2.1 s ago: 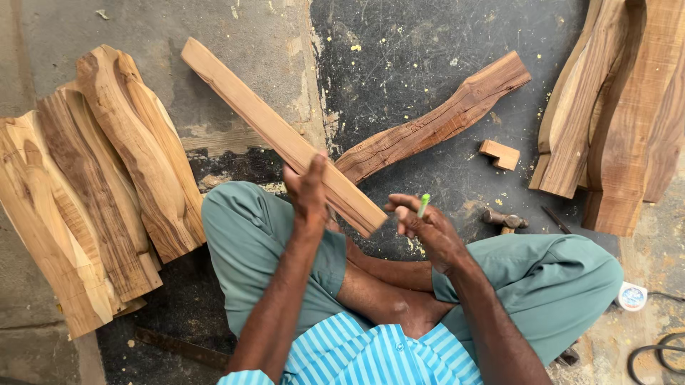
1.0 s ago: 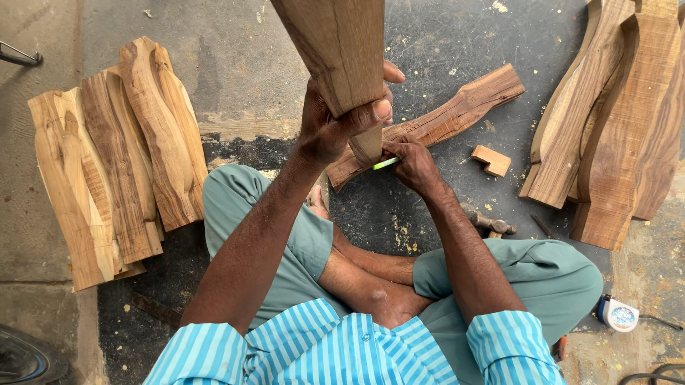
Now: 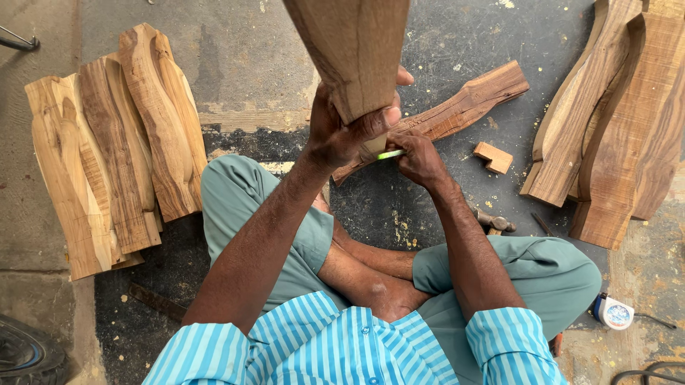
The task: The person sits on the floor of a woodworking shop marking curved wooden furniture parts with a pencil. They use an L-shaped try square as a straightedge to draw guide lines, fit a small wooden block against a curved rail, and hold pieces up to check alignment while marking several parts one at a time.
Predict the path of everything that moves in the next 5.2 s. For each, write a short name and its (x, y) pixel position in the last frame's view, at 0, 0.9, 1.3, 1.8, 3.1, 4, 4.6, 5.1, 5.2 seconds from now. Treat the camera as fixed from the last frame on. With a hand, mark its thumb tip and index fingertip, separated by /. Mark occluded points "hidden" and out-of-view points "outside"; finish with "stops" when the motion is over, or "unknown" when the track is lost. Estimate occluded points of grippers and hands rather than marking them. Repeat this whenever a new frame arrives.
long light wooden rail: (355, 64) (391, 64) (388, 66) (387, 64) (364, 145) (355, 168) stops
green pencil: (391, 154) (400, 156) (400, 156) (420, 135) (409, 166) (405, 164) (408, 165) stops
left hand: (398, 114)/(401, 78) (407, 118)/(400, 103) (403, 120)/(400, 108) (400, 116)/(398, 104) (340, 143)/(343, 161) (334, 180)/(338, 198) stops
right hand: (397, 145)/(380, 138) (383, 156)/(382, 143) (381, 154)/(382, 144) (404, 139)/(399, 143) (396, 157)/(397, 148) stops

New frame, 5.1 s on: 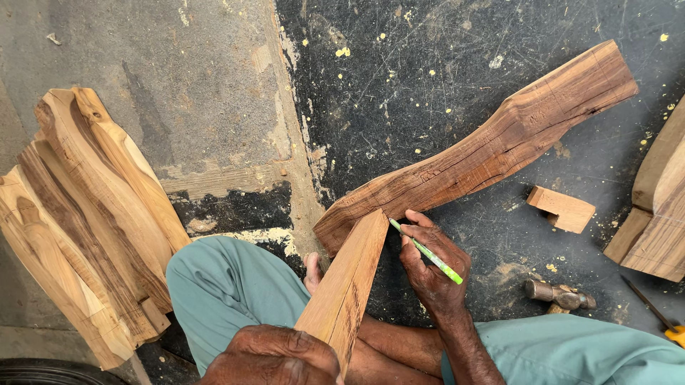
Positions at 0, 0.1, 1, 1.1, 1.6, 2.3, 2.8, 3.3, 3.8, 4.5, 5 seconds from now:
long light wooden rail: (340, 299) (340, 300) (342, 300) (341, 300) (343, 315) (448, 381) (422, 376) outside outside outside outside
green pencil: (426, 251) (425, 252) (424, 254) (417, 256) (437, 251) (415, 313) (383, 312) (389, 306) (393, 301) stops
left hand: (301, 354)/(319, 366) (301, 355)/(320, 367) (300, 347)/(318, 363) (299, 346)/(314, 364) outside outside outside outside outside outside outside
right hand: (404, 238)/(406, 226) (403, 237)/(405, 226) (403, 237)/(404, 226) (400, 239)/(401, 227) (415, 237)/(416, 225) (387, 293)/(386, 278) (344, 279)/(368, 284) (350, 275)/(373, 287) (356, 270)/(372, 278) stops

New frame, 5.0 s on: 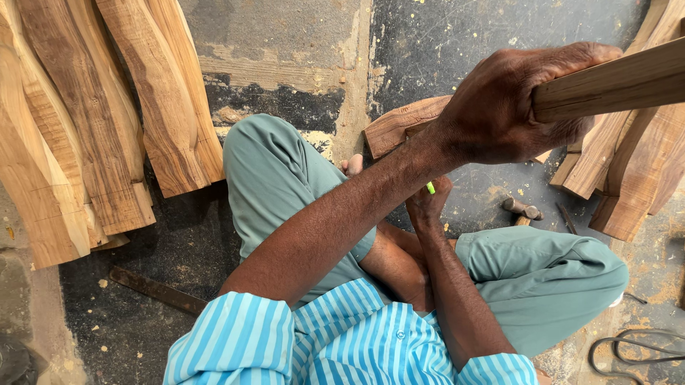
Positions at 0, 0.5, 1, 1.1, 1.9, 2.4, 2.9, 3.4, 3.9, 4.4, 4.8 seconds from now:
long light wooden rail: (594, 91) (593, 91) (594, 90) (594, 89) (593, 91) (595, 87) (306, 30) outside (283, 5) stops
dark curved wooden piece: (421, 114) (421, 114) (421, 114) (421, 114) (421, 114) (421, 114) (490, 101) (465, 50) (448, 78) stops
green pencil: (430, 187) (426, 187) (431, 184) (429, 185) (429, 185) (437, 188) (432, 132) (437, 136) (458, 166) (504, 172) (482, 178)
metal try square: (166, 294) (166, 294) (166, 294) (166, 294) (166, 294) (166, 294) (166, 294) (166, 294) (166, 294) (166, 294) (226, 295)
left hand: (592, 126)/(607, 80) (596, 125)/(615, 69) (590, 131)/(610, 69) (592, 125)/(616, 62) (589, 130)/(609, 73) (592, 120)/(608, 74) outside outside (247, 11)/(240, 12) (241, 291)/(206, 306) (119, 259)/(115, 246)
right hand: (403, 162)/(414, 175) (403, 165)/(413, 172) (404, 162)/(413, 171) (404, 162)/(413, 171) (404, 162)/(412, 169) (421, 166)/(422, 174) (394, 116)/(458, 132) (397, 148)/(446, 123) (440, 167)/(461, 158) (481, 163)/(481, 159) (460, 177)/(449, 185)

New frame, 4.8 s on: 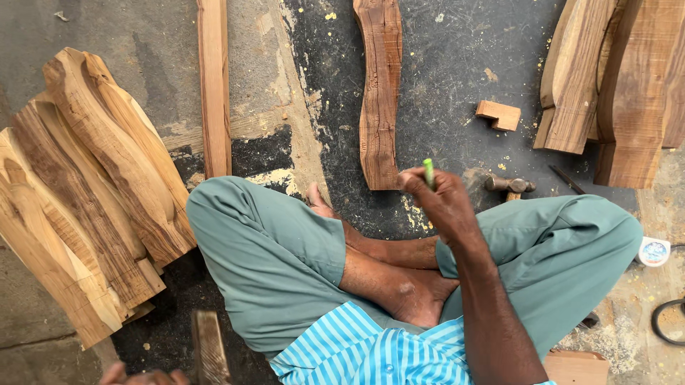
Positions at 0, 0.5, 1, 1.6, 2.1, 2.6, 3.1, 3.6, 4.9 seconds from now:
green pencil: (429, 174) (398, 169) (409, 177) (395, 181) (400, 180) (398, 183) (398, 182) (399, 180) (407, 175)
metal try square: (211, 348) (318, 165) (307, 174) (310, 176) (311, 177) (303, 179) stops
left hand: (96, 344)/(105, 329) (325, 160)/(332, 176) (382, 152)/(369, 112) (388, 156)/(377, 123) (388, 157)/(378, 122) (374, 121)/(351, 92) (376, 101)/(374, 90) (378, 99)/(377, 90) (386, 163)/(382, 106)
right hand: (404, 181)/(402, 189) (372, 170)/(373, 150) (385, 184)/(400, 164) (386, 177)/(390, 167) (390, 175)/(390, 172) (389, 176)/(391, 168) (388, 176)/(390, 169) (390, 174)/(390, 168) (401, 166)/(397, 168)

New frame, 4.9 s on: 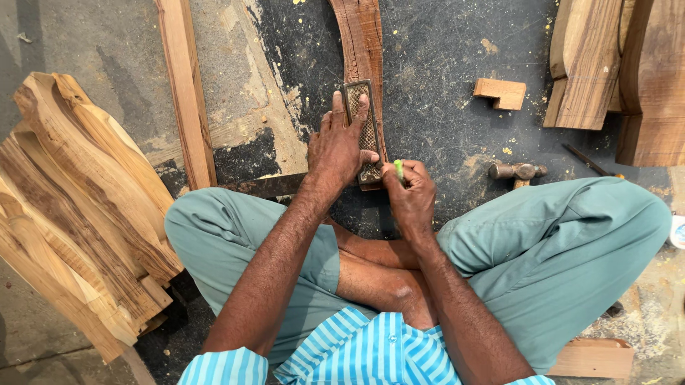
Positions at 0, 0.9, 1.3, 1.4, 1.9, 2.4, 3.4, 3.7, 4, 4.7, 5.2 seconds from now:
green pencil: (399, 172) (405, 156) (399, 106) (401, 110) (404, 132) (406, 170) (383, 182) (382, 182) (383, 182) (382, 181) (418, 147)
left hand: (377, 159)/(367, 97) (380, 160)/(366, 96) (380, 160)/(367, 97) (380, 161)/(367, 98) (380, 159)/(367, 96) (379, 160)/(366, 97) (366, 158)/(348, 109) stops
right hand: (391, 164)/(389, 165) (394, 158)/(394, 144) (392, 115)/(391, 115) (391, 114)/(391, 113) (396, 141)/(395, 129) (396, 164)/(396, 158) (373, 179)/(375, 167) (372, 179)/(374, 166) (372, 179)/(374, 167) (371, 177)/(372, 170) (415, 149)/(407, 143)

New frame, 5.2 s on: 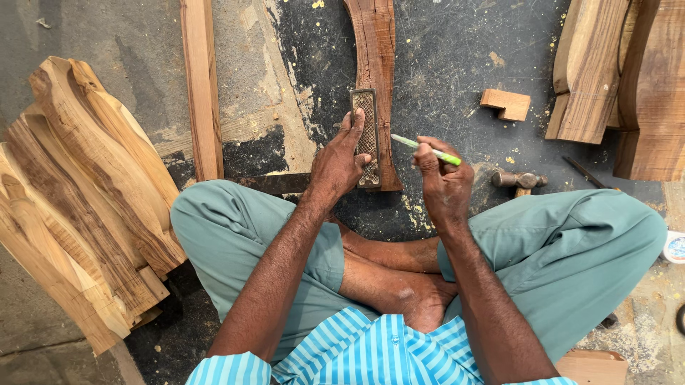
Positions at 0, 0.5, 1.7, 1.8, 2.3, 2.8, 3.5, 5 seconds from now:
dark curved wooden piece: (376, 78) (376, 78) (376, 78) (376, 78) (376, 78) (376, 78) (376, 78) (412, 194)
green pencil: (426, 150) (401, 165) (403, 128) (401, 136) (397, 144) (410, 176) (394, 173) (465, 229)
metal try square: (295, 183) (295, 183) (295, 184) (294, 184) (294, 185) (292, 186) (212, 351) outside
left hand: (369, 159)/(361, 109) (370, 158)/(361, 110) (370, 158)/(362, 109) (371, 157)/(363, 109) (369, 158)/(363, 111) (372, 146)/(337, 96) (225, 339)/(173, 352) (376, 327)/(324, 276)
right hand: (424, 151)/(416, 146) (393, 166)/(393, 155) (397, 130)/(397, 121) (393, 139)/(392, 129) (391, 153)/(391, 140) (396, 183)/(407, 176) (371, 200)/(402, 175) (448, 224)/(433, 206)

